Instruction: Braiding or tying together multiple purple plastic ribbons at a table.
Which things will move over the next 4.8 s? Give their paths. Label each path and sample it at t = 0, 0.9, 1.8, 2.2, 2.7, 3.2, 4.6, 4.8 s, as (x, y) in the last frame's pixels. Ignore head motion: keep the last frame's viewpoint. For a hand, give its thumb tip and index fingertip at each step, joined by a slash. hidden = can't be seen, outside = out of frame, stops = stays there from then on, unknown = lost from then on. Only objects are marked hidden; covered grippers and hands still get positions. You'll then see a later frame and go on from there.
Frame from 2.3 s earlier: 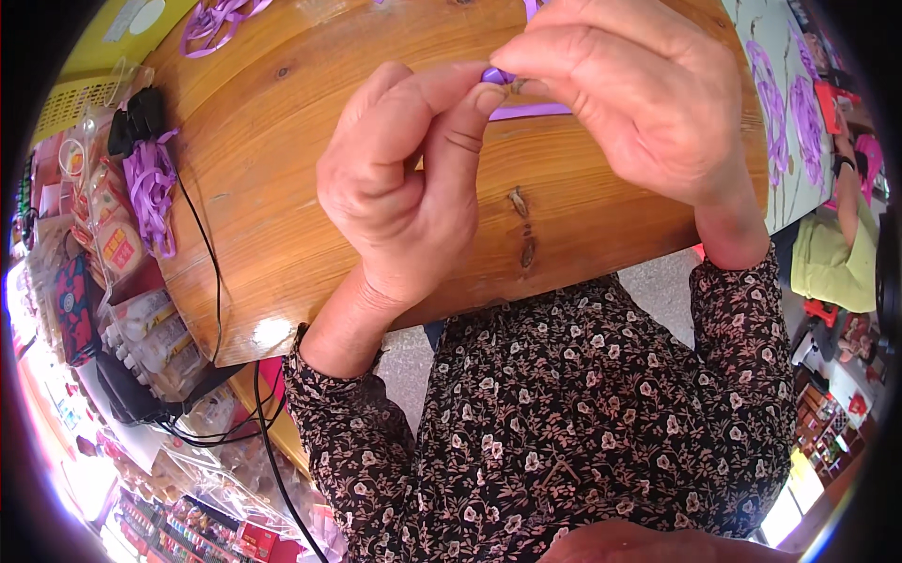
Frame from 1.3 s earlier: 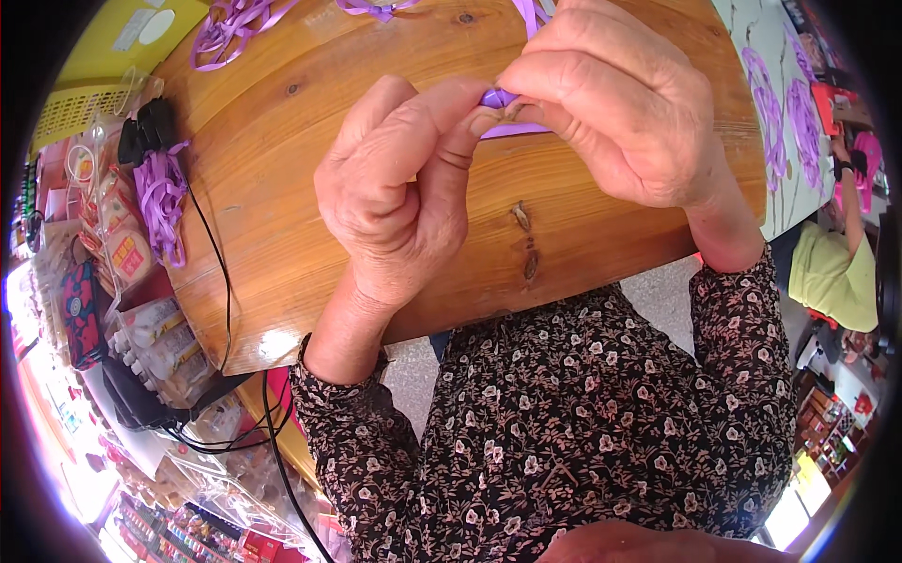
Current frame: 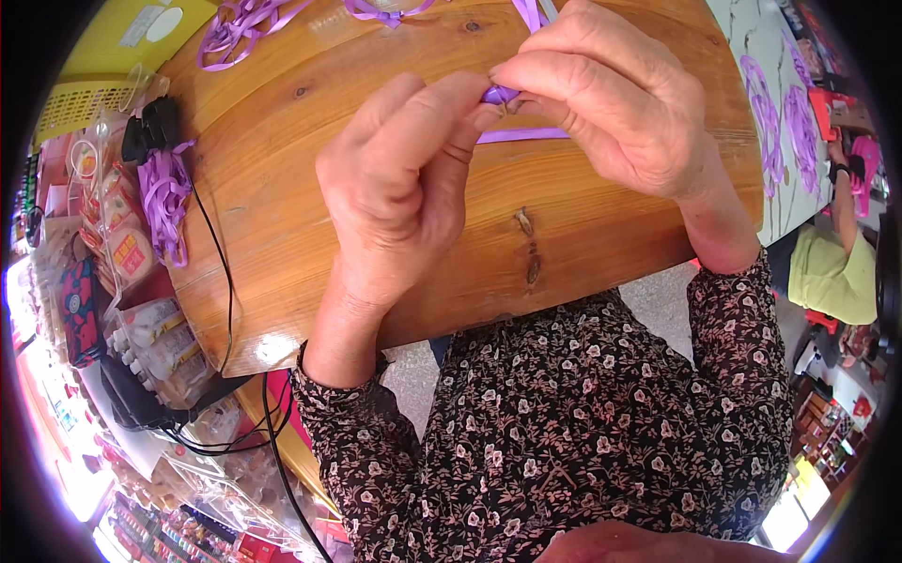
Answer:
purple ribbon: (500, 99) (497, 91) (489, 98) (493, 91) (502, 114) (512, 109) (681, 188) (691, 174)
left hand: (472, 109)/(479, 89) (480, 100)/(475, 92) (472, 106)/(481, 96) (470, 105)/(464, 97) (478, 121)/(489, 105) (495, 115)/(492, 112) (668, 206)/(681, 200) (668, 217)/(688, 218)
right hand: (566, 96)/(544, 60) (508, 104)/(489, 43) (504, 103)/(512, 97) (523, 93)/(510, 50) (516, 122)/(511, 118) (546, 130)/(536, 70) (689, 224)/(668, 234) (688, 221)/(668, 250)

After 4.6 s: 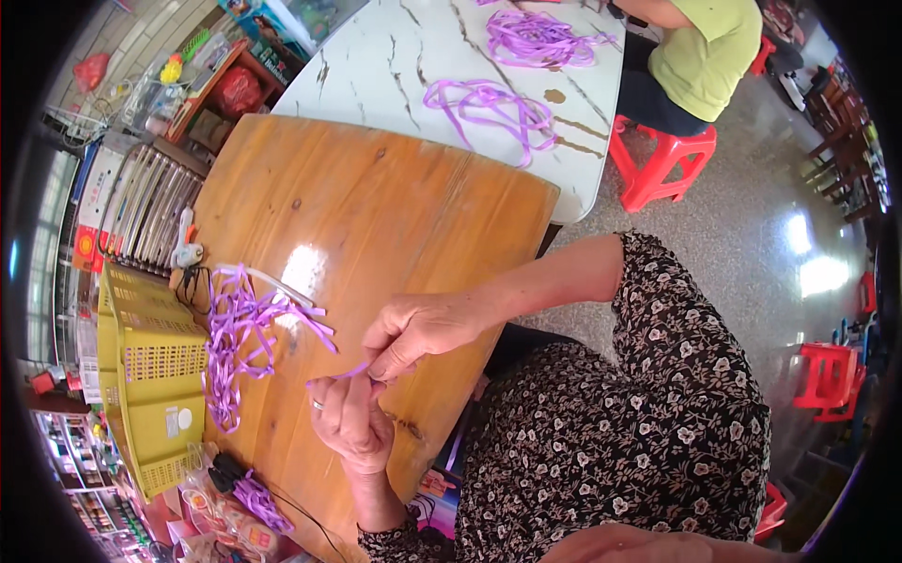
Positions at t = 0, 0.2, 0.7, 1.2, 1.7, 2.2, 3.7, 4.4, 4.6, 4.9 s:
purple ribbon: (361, 370) (364, 351) (400, 255) (555, 83) hidden hidden hidden hidden hidden hidden
purple ribbon: hidden hidden hidden hidden hidden (258, 365) (287, 363) (282, 400) stops
left hand: (372, 378)/(365, 375) (389, 374)/(385, 371) (376, 356)/(339, 333) (366, 357)/(353, 338) (300, 350)/(295, 344) (247, 401)/(251, 398) (280, 370)/(271, 370) (314, 351)/(318, 350) (320, 349)/(323, 348) (317, 353)/(316, 352)
right hand: (379, 380)/(391, 385) (391, 368)/(408, 386) (418, 254)/(420, 267) (509, 4)/outside (342, 232)/(336, 224) (275, 347)/(265, 346) (323, 317)/(314, 317) (315, 320)/(294, 321) (326, 336)/(306, 342) (327, 319)/(317, 322)

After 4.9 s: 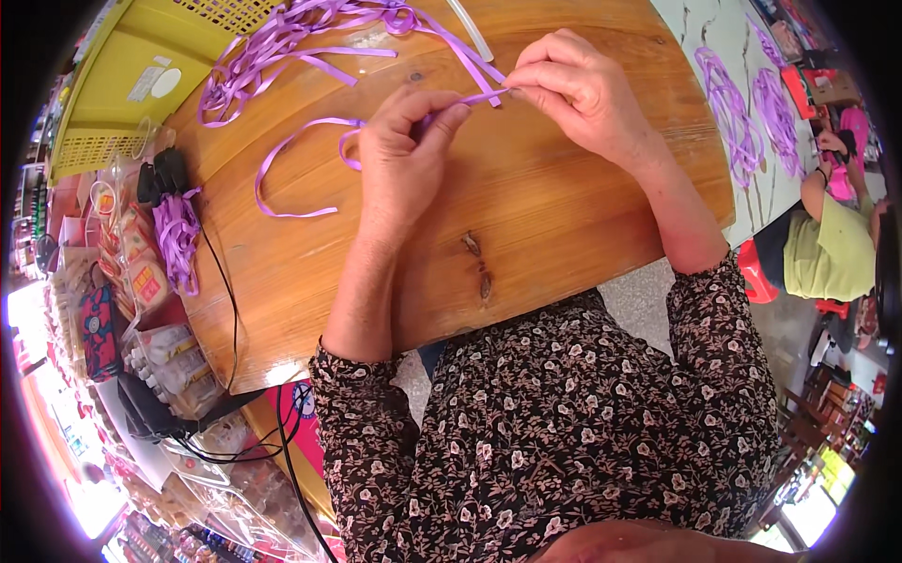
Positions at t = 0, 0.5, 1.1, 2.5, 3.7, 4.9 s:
purple ribbon: (345, 127) (364, 128) (375, 131) (385, 135) stops
left hand: (463, 110)/(460, 107) (478, 107)/(472, 95) (481, 110)/(479, 103) (498, 132)/(496, 128) (488, 119)/(483, 108) (473, 115)/(478, 102)
right hand: (523, 92)/(515, 83) (507, 107)/(481, 91) (492, 112)/(482, 86) (525, 117)/(520, 116) (511, 105)/(506, 108) (510, 102)/(511, 95)

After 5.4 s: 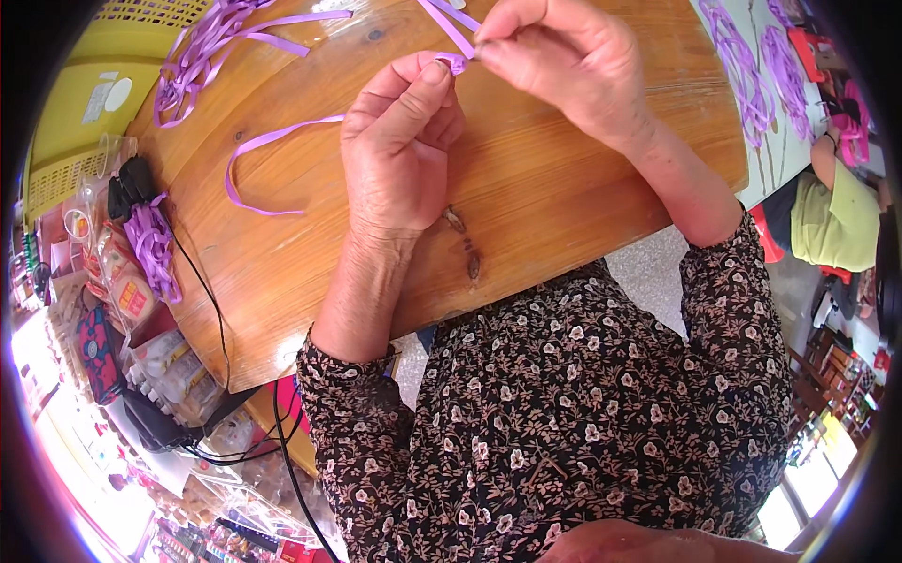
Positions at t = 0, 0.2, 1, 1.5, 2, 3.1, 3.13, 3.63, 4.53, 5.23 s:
purple ribbon: (327, 120) (321, 126) (317, 124) (308, 126) (317, 123) (304, 126) (309, 124) (407, 49) (350, 80) (334, 92)
left hand: (427, 69)/(442, 66) (423, 70)/(437, 68) (454, 77)/(453, 58) (440, 74)/(440, 65) (438, 72)/(450, 70) (443, 73)/(443, 65) (452, 74)/(449, 63) (403, 55)/(416, 53) (176, 166)/(198, 128) (475, 68)/(468, 49)
right hand: (494, 55)/(493, 41) (490, 67)/(485, 50) (495, 59)/(490, 52) (484, 67)/(460, 34) (494, 56)/(490, 46) (512, 36)/(508, 27) (512, 32)/(510, 23) outside (489, 52)/(457, 36) (490, 49)/(473, 29)

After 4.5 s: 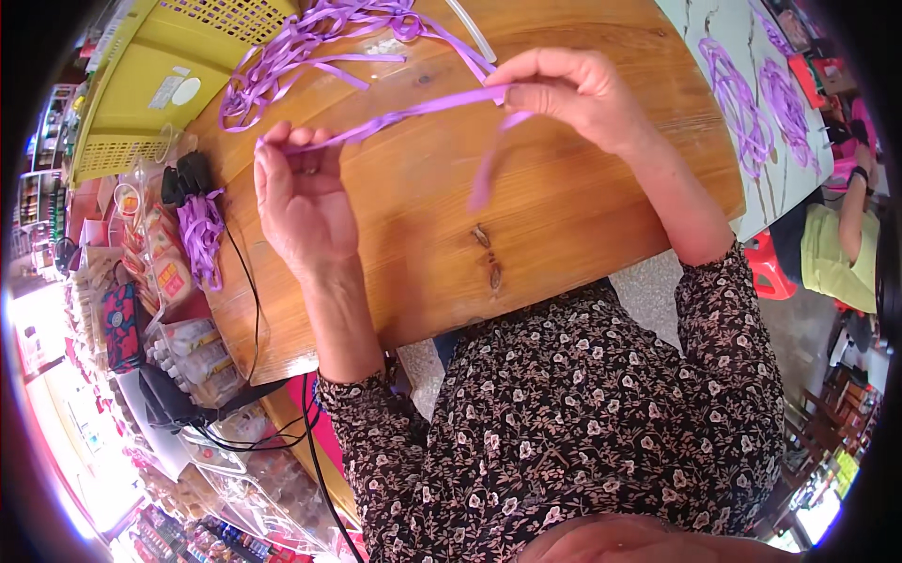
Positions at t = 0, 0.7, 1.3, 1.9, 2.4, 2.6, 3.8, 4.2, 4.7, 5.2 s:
purple ribbon: (409, 113) (393, 121) (410, 90) (415, 87) (420, 83) (426, 85) (419, 81) (421, 84) stops
left hand: (255, 157)/(279, 130) (503, 112)/(498, 96) (494, 116)/(484, 87) (505, 116)/(510, 108) (469, 114)/(470, 113) (470, 117)/(468, 117) (469, 114)/(463, 104) (478, 116)/(476, 107) (477, 116)/(481, 109) (476, 117)/(480, 117)
right hand: (513, 99)/(490, 85) (515, 97)/(502, 80) (517, 101)/(495, 86) (512, 119)/(496, 103) (542, 62)/(528, 46) (528, 78)/(511, 61) (513, 114)/(483, 98) (500, 114)/(477, 98) (496, 116)/(476, 94) (508, 130)/(486, 110)

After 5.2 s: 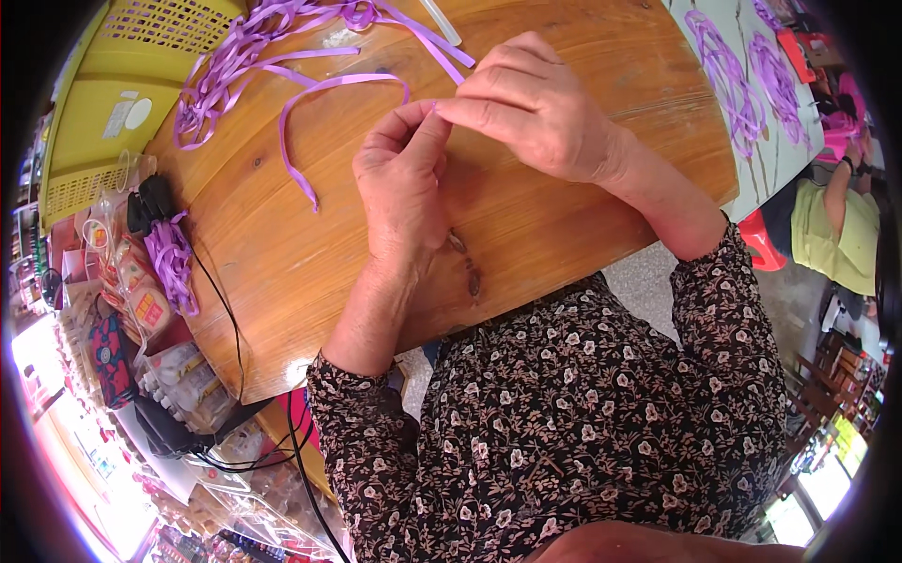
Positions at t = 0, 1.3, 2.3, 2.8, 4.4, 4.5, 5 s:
right hand: (479, 121)/(451, 101) (486, 111)/(482, 104) (482, 95)/(470, 74) (493, 103)/(490, 95) (492, 93)/(468, 89) (495, 91)/(473, 86) (512, 52)/(498, 49)

